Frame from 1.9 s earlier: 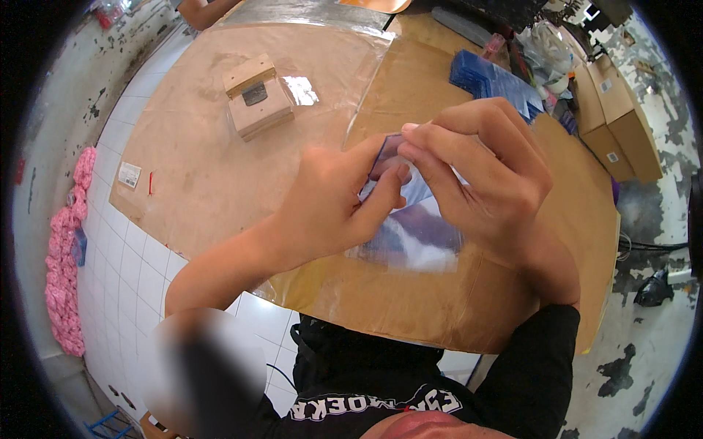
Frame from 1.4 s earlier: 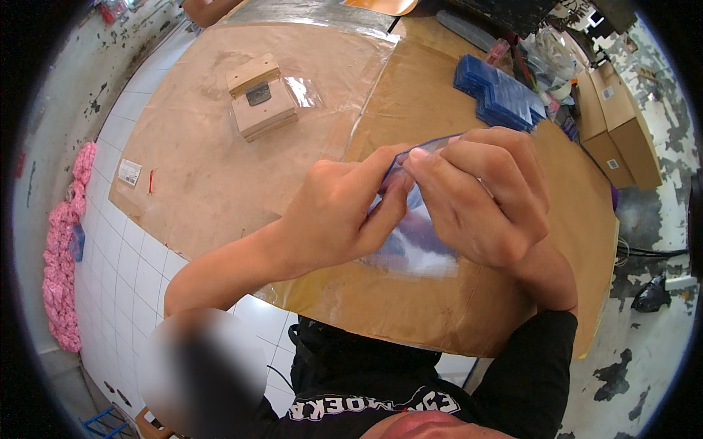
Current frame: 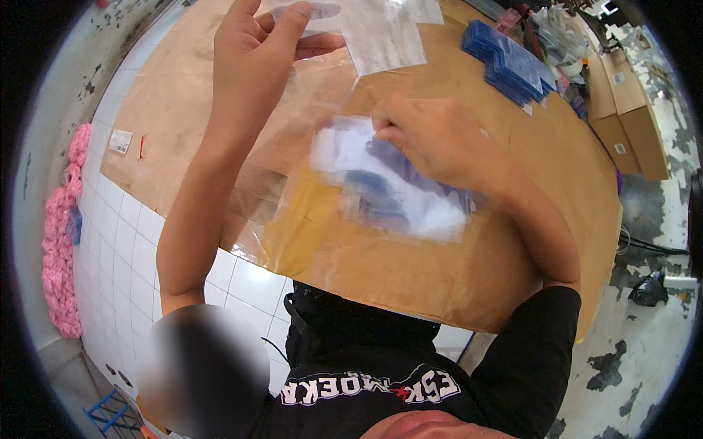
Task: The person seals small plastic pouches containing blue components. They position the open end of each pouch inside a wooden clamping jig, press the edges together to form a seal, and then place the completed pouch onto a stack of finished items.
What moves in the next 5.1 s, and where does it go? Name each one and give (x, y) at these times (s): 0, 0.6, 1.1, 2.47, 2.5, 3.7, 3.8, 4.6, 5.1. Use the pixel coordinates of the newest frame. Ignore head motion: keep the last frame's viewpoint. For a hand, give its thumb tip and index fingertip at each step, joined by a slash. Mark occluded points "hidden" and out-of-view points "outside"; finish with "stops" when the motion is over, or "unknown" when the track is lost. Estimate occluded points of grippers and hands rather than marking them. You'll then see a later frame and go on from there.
clear plastic die-cut sheets: (368, 27) (428, 120) (430, 111) (398, 67) (402, 70) (388, 54) (381, 43) (425, 126) (426, 130)
left hand: (294, 7)/outside (411, 119)/(420, 77) (407, 129)/(426, 82) (367, 44)/(361, 18) (374, 54)/(368, 26) (330, 22)/(330, 5) (331, 24)/(328, 10) (413, 139)/(425, 91) (414, 143)/(423, 90)
right hand: (385, 138)/(390, 126) (448, 91)/(450, 69) (449, 122)/(449, 86) (446, 58)/(441, 13) (442, 61)/(437, 17) (426, 178)/(437, 168) (442, 187)/(450, 174) (446, 113)/(449, 99) (441, 132)/(458, 106)

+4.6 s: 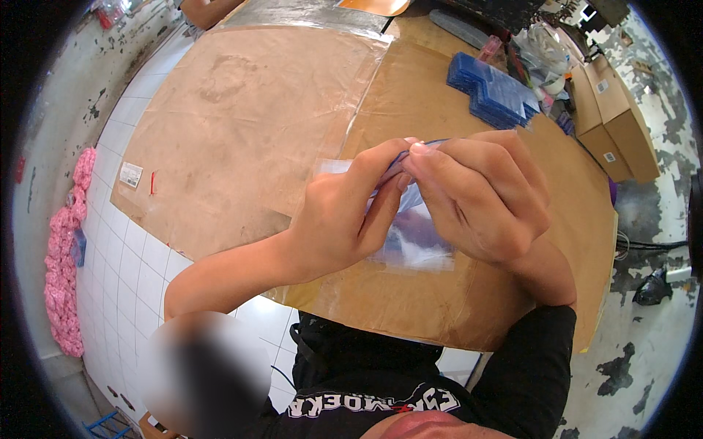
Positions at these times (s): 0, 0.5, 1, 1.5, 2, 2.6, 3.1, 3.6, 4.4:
clear plastic die-cut sheets: (409, 170) (410, 173) (413, 162) (345, 76) (359, 81) (404, 161) (402, 172) (411, 145) (363, 77)
clear plastic sheet: hidden hidden hidden (459, 110) (382, 184) hidden hidden hidden hidden
left hand: (400, 180)/(408, 138) (402, 183)/(406, 137) (395, 162)/(401, 109) (284, 64)/(278, 44) (286, 65)/(280, 44) (399, 160)/(403, 134) (401, 179)/(412, 146) (389, 145)/(396, 111) (305, 68)/(283, 42)
right hand: (427, 156)/(425, 148) (423, 174)/(434, 152) (413, 145)/(426, 144) (564, 105)/(542, 80) (385, 182)/(400, 166) (420, 145)/(413, 130) (430, 177)/(417, 142) (416, 149)/(433, 139) (380, 172)/(389, 158)

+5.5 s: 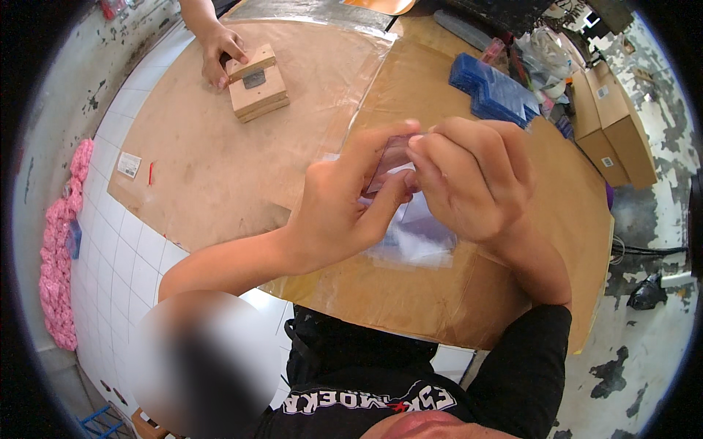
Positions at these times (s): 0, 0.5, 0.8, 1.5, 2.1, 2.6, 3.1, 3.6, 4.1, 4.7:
clear plastic die-cut sheets: (404, 162) (423, 144) (411, 142) (319, 98) (272, 117) (270, 117) (264, 110) stops
clear plastic sheet: hidden (458, 153) (534, 138) (418, 150) stops
left hand: (405, 171)/(409, 126) (386, 125)/(390, 114) (390, 124)/(386, 112) (309, 57)/(309, 72) (240, 92)/(232, 108) (242, 102)/(231, 118) (238, 92)/(229, 110) (237, 90)/(232, 104) (236, 97)/(230, 90) (235, 94)/(219, 94)
right hand: (424, 159)/(428, 134) (489, 83)/(490, 86) (574, 59)/(559, 57) (372, 62)/(372, 60) (289, 82)/(302, 86) (293, 81)/(304, 87) (286, 71)/(299, 80) (288, 65)/(300, 76) (290, 72)/(291, 70) (291, 71)/(291, 69)

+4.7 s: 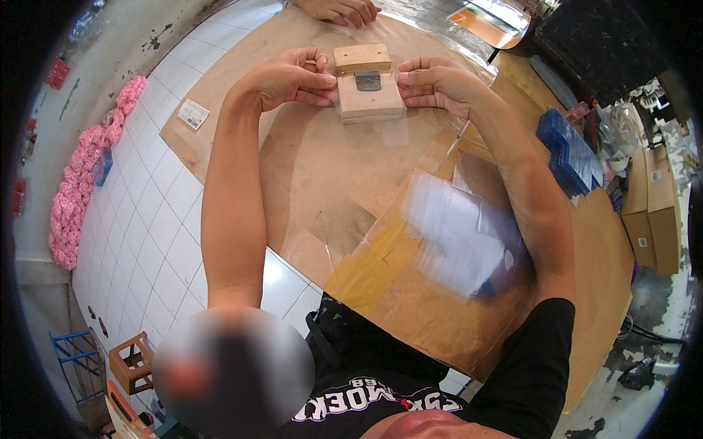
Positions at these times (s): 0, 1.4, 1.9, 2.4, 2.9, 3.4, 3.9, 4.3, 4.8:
left hand: (337, 79)/(319, 72) (329, 80)/(319, 71) (329, 77)/(321, 70) (328, 75)/(319, 70) (326, 66)/(319, 68) (317, 9)/(303, 27) (477, 161)/(466, 153) (473, 153)/(463, 135) (495, 181)/(500, 159)
right hand: (399, 74)/(397, 72) (404, 73)/(402, 66) (406, 72)/(403, 66) (405, 71)/(402, 66) (411, 64)/(411, 62) (489, 142)/(488, 120) (491, 207)/(488, 158) (496, 186)/(501, 164) (521, 168)/(527, 156)

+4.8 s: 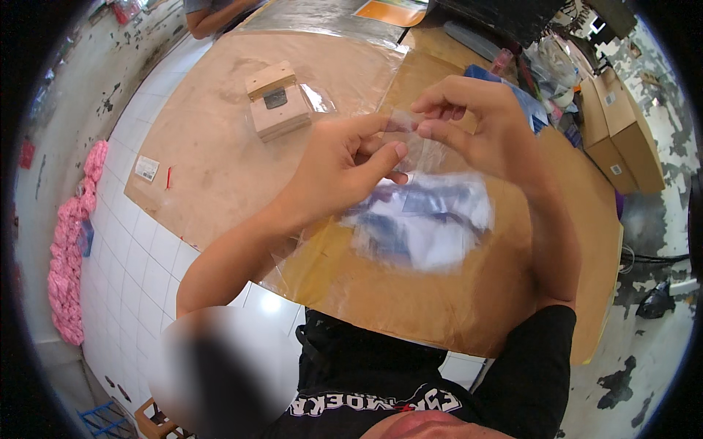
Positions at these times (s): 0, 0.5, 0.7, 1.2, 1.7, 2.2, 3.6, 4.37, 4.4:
clear plastic sheet: (423, 154) (412, 165) (412, 166) (412, 164) (411, 166) (411, 171) (416, 170) (427, 164) (427, 162)
left hand: (401, 149)/(407, 128) (397, 152)/(405, 133) (397, 153)/(404, 132) (394, 151)/(402, 117) (395, 152)/(405, 119) (400, 159)/(410, 129) (404, 167)/(411, 134) (401, 155)/(409, 128) (401, 152)/(409, 130)
right hand: (424, 128)/(427, 115) (418, 143)/(417, 125) (418, 145)/(416, 125) (417, 127)/(424, 117) (418, 135)/(426, 122) (417, 139)/(424, 130) (414, 151)/(419, 133) (416, 148)/(431, 149) (417, 144)/(431, 144)

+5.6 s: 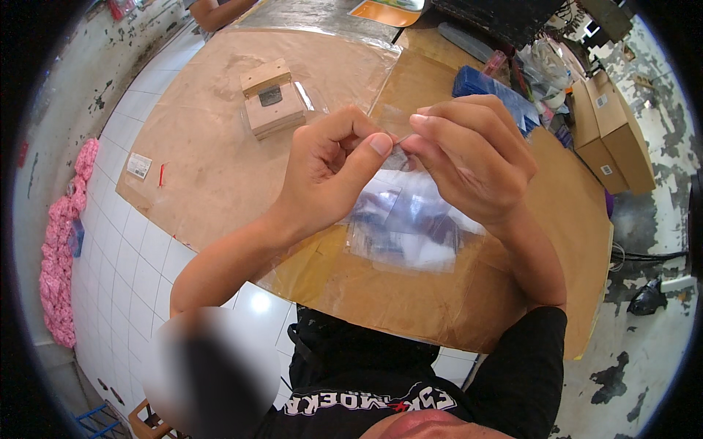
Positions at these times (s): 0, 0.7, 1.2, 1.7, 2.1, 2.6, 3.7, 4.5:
right hand: (409, 137)/(422, 125) (408, 142)/(411, 128) (403, 146)/(406, 131) (408, 145)/(410, 132) (402, 144)/(410, 129) (402, 154)/(408, 138) (406, 149)/(413, 135) (405, 143)/(401, 128)

